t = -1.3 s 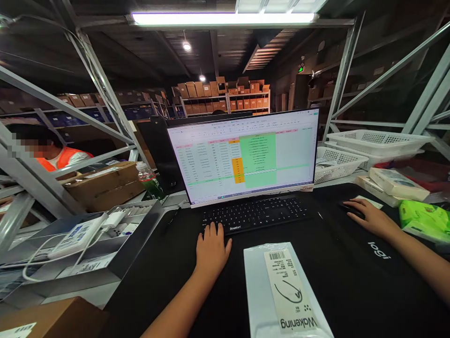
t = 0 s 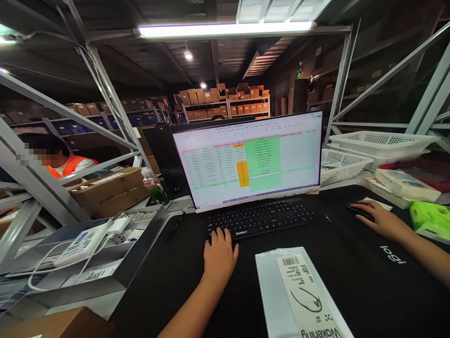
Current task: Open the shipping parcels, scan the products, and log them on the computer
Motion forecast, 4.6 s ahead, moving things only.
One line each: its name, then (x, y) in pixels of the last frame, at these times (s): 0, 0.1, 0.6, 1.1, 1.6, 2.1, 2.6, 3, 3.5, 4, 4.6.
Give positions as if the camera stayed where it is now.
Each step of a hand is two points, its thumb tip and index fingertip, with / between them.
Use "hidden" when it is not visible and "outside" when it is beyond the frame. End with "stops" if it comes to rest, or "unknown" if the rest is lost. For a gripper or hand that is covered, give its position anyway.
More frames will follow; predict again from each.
left hand: (233, 244)/(226, 229) (233, 244)/(226, 229) (233, 244)/(226, 229) (233, 244)/(226, 230) (233, 244)/(226, 229) (260, 231)/(260, 219) (285, 225)/(277, 207) (287, 226)/(277, 210) stops

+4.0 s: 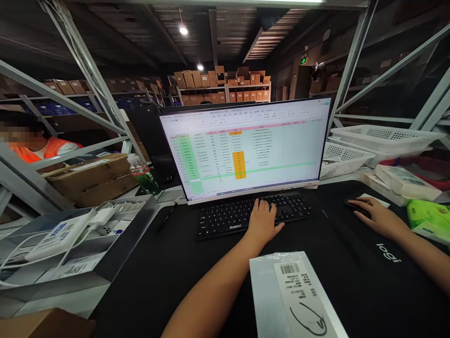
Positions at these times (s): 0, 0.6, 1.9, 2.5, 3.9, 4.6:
left hand: (284, 223)/(273, 204) (284, 224)/(274, 202) (229, 241)/(222, 224) (228, 242)/(221, 224) (233, 229)/(218, 216) (233, 230)/(220, 218)

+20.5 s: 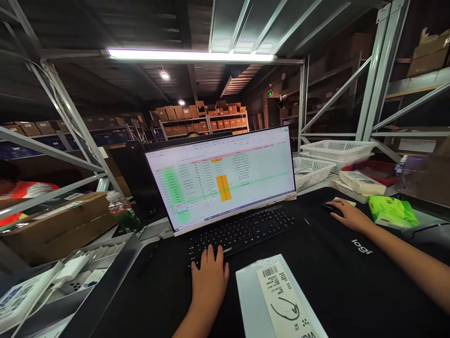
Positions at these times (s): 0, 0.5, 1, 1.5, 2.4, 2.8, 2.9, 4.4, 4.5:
left hand: (221, 263)/(220, 247) (222, 263)/(219, 247) (226, 272)/(219, 246) (223, 268)/(219, 245) stops

